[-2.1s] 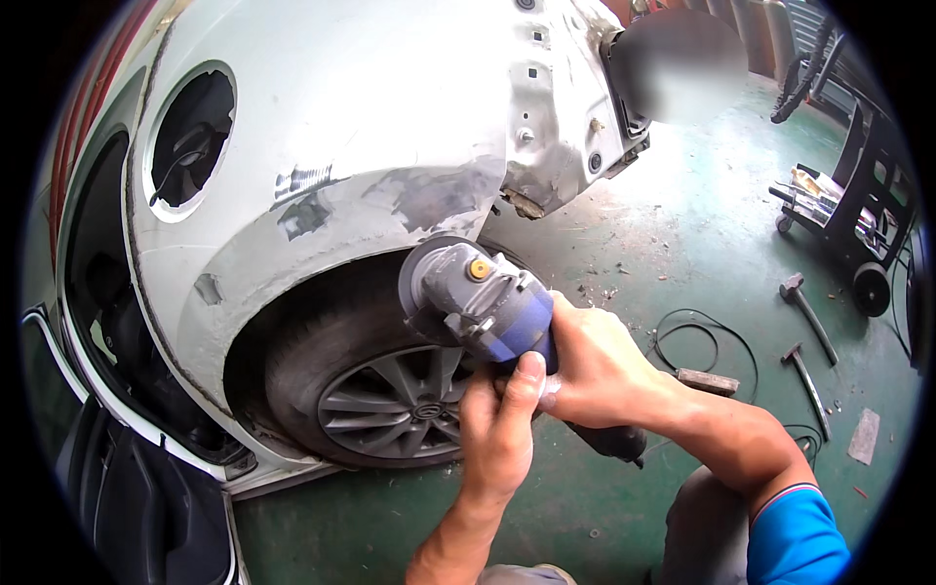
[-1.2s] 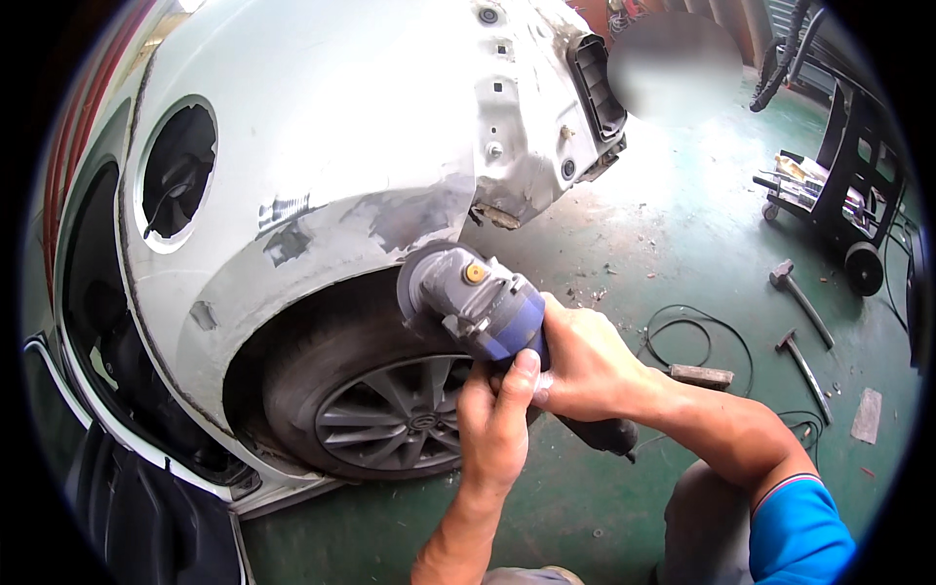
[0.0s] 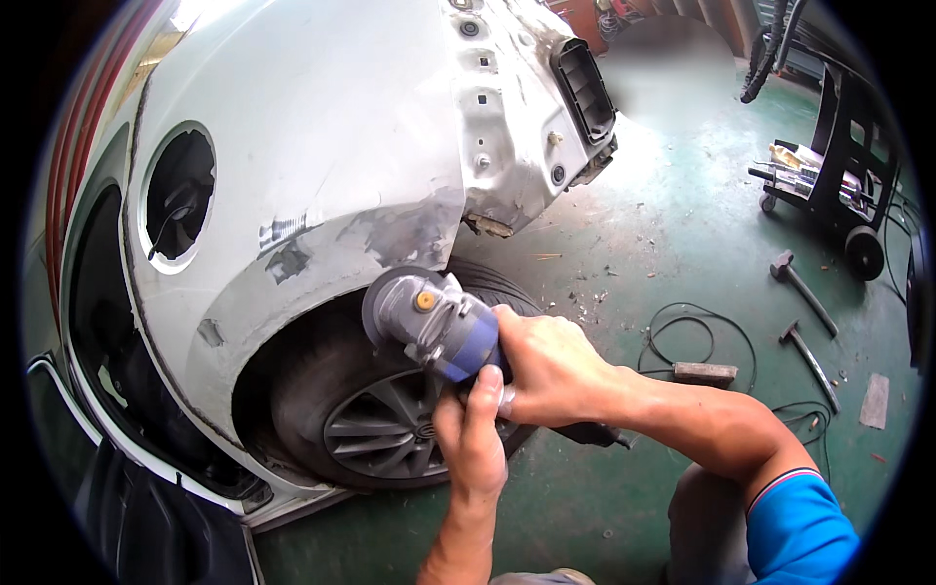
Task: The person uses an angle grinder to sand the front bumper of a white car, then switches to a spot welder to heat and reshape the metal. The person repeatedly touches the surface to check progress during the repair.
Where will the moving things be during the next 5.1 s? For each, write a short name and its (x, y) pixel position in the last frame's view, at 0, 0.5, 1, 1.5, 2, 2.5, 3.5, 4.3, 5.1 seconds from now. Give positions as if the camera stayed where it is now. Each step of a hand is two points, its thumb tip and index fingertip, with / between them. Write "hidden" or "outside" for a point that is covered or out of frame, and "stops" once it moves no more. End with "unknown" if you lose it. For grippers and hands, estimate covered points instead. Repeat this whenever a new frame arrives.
blue angle grinder: (468, 345) (515, 317) (515, 293) (484, 297) (450, 293) (487, 278) (524, 274) (475, 305) (533, 290)
left hand: (488, 370)/(488, 340) (533, 345)/(532, 324) (537, 315)/(538, 298) (505, 330)/(504, 303) (474, 319)/(488, 284) (504, 311)/(518, 276) (539, 299)/(557, 276) (490, 338)/(503, 303) (553, 316)/(552, 299)
right hand: (494, 378)/(517, 340) (526, 355)/(543, 314) (531, 329)/(550, 291) (507, 339)/(529, 300) (500, 325)/(513, 283) (533, 319)/(541, 274) (560, 311)/(573, 270) (506, 345)/(531, 307) (543, 332)/(567, 300)

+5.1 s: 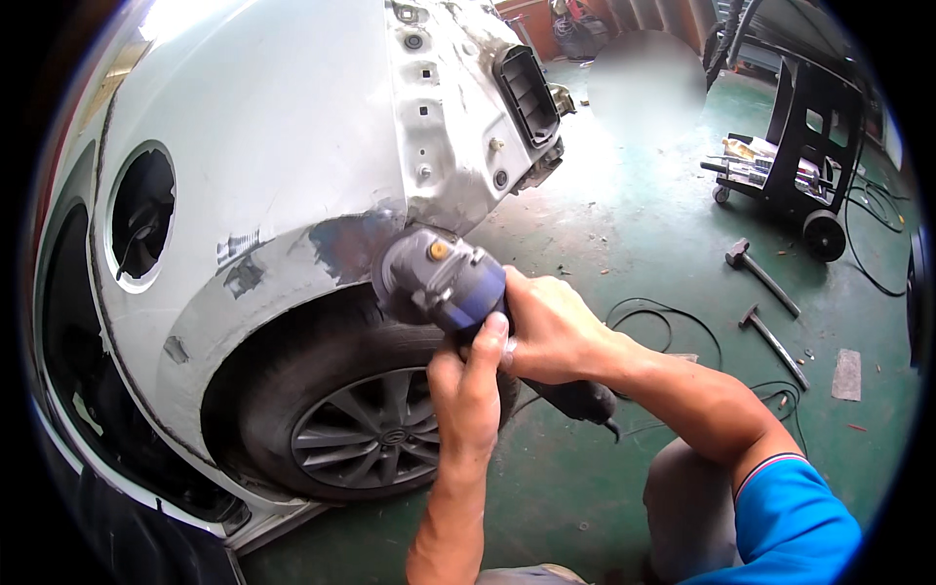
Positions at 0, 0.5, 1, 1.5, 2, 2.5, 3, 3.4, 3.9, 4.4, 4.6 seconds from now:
blue angle grinder: (474, 292) (475, 262) (498, 269) (626, 280) (642, 286) (644, 296) (623, 355) (604, 388) (598, 404) (572, 376) (560, 357)
left hand: (492, 315)/(494, 300) (491, 286)/(494, 279) (509, 311)/(505, 302) (357, 86)/(308, 47) (432, 237)/(389, 167) (426, 166)/(370, 106) (600, 460)/(600, 418) (626, 485)/(639, 456) (623, 483)/(627, 468) (572, 486)/(567, 462) (560, 484)/(554, 464)
right hand: (487, 332)/(509, 300) (481, 304)/(504, 275) (500, 319)/(513, 271) (608, 315)/(606, 287) (633, 313)/(626, 286) (636, 323)/(628, 295) (615, 367)/(617, 360) (597, 400)/(599, 395) (583, 415)/(591, 408) (561, 387)/(579, 377) (548, 370)/(567, 360)

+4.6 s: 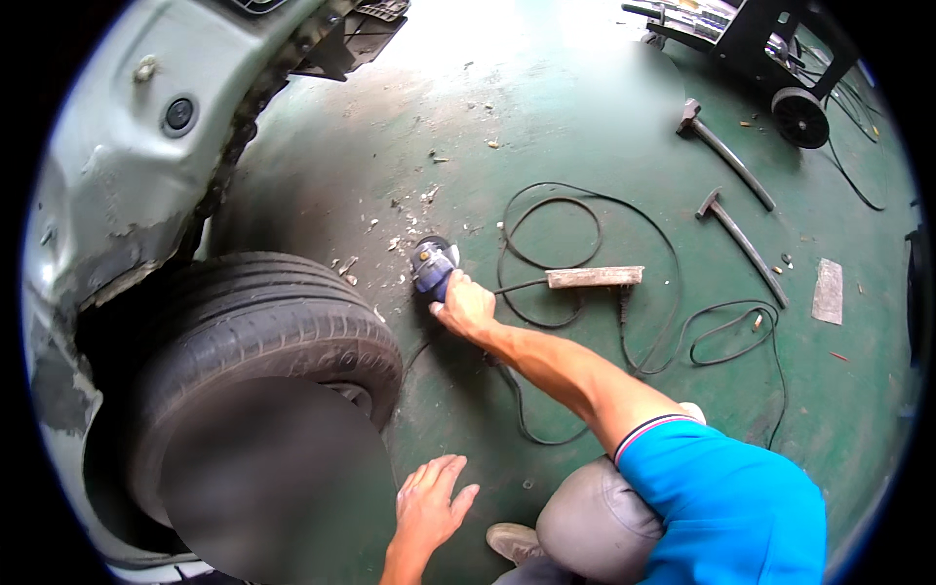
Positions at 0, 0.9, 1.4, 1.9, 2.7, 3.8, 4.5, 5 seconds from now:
left hand: (475, 489)/(461, 463) outside (217, 539)/(239, 539) unknown
right hand: (435, 308)/(458, 286) (848, 502)/(848, 498) unknown

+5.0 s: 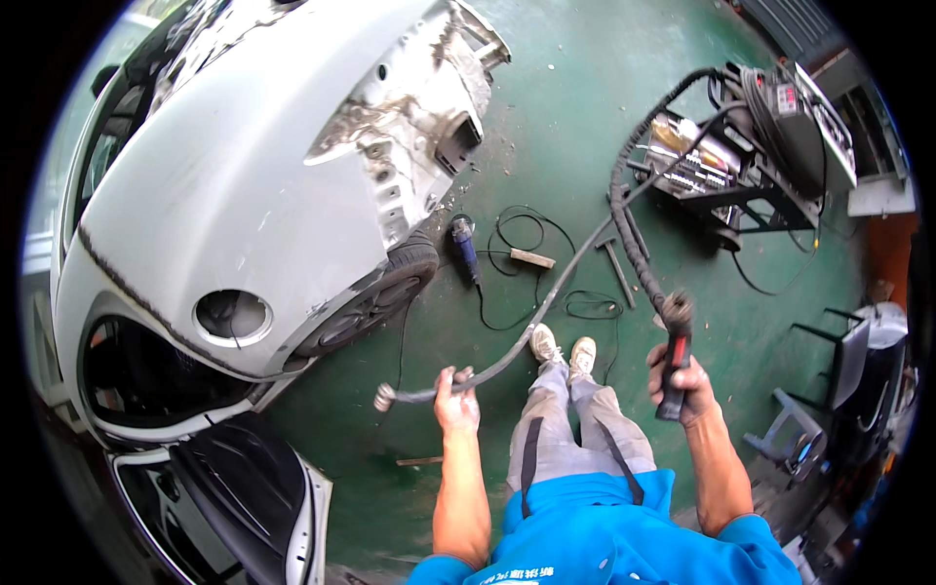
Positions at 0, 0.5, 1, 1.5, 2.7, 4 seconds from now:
spot welder gun: (677, 333) (577, 328) (513, 303) (489, 293) (447, 266) (468, 298)
ground clamp with gray cable: (389, 396) (440, 361) (429, 281) (418, 231) stops
left hand: (444, 370)/(452, 369) (470, 349)/(474, 347) (456, 280)/(459, 281) (437, 230)/(437, 221) (442, 237)/(439, 223) (432, 224)/(439, 222)
right hand: (682, 384)/(656, 361) (594, 361)/(557, 353) (515, 331)/(503, 313) (493, 319)/(477, 305) (439, 279)/(437, 269) (462, 317)/(454, 298)

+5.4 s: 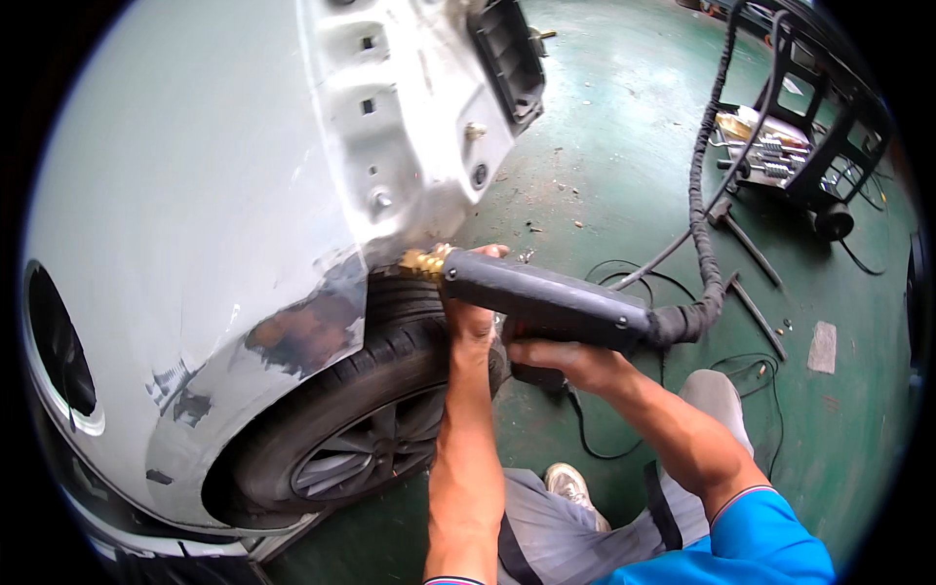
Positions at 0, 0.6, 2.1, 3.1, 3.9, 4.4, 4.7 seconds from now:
spot welder gun: (541, 300) (665, 373) (735, 309) (788, 238) (861, 331) hidden (825, 555)
ground clamp with gray cable: (443, 250) (463, 256) stops
chrome slide hammer: hidden hidden (800, 127) (805, 120) (799, 165) (800, 297) (829, 420)
left hand: (495, 254)/(497, 252) (468, 346)/(436, 316) (781, 175)/(774, 175) (797, 157)/(783, 163) (791, 257)/(772, 276) (690, 340)/(709, 355) (741, 438)/(730, 436)
right hand: (513, 351)/(513, 340) (647, 428)/(630, 375) (734, 312)/(727, 323) (782, 222)/(772, 233) (872, 356)/(847, 353) unknown

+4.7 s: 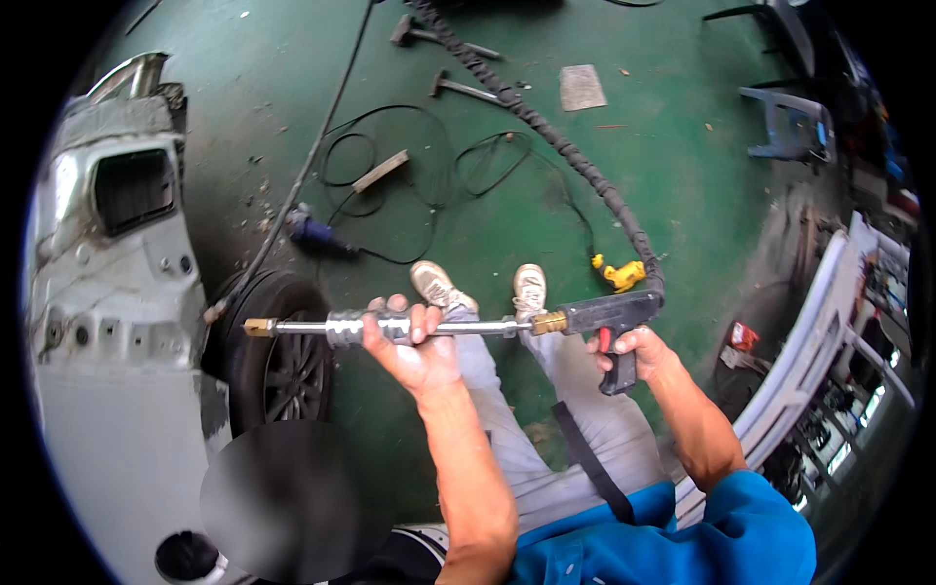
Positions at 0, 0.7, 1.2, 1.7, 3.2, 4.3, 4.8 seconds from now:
spot welder gun: (607, 313) (627, 369) (565, 389) (573, 383) (608, 376) (616, 359) (611, 353)
chrome slide hammer: (383, 326) (405, 391) (330, 385) (330, 382) (332, 383) (353, 373) (377, 359)
left hand: (373, 320)/(387, 305) (373, 376)/(399, 376) (325, 373)/(341, 366) (322, 371)/(340, 364) (307, 368)/(328, 359) (352, 368)/(368, 349) (273, 384)/(297, 350)
right hand: (626, 348)/(600, 341) (643, 396)/(605, 388) (578, 426)/(550, 414) (583, 421)/(553, 400) (621, 430)/(582, 419) (631, 417)/(599, 410) (624, 398)/(596, 396)

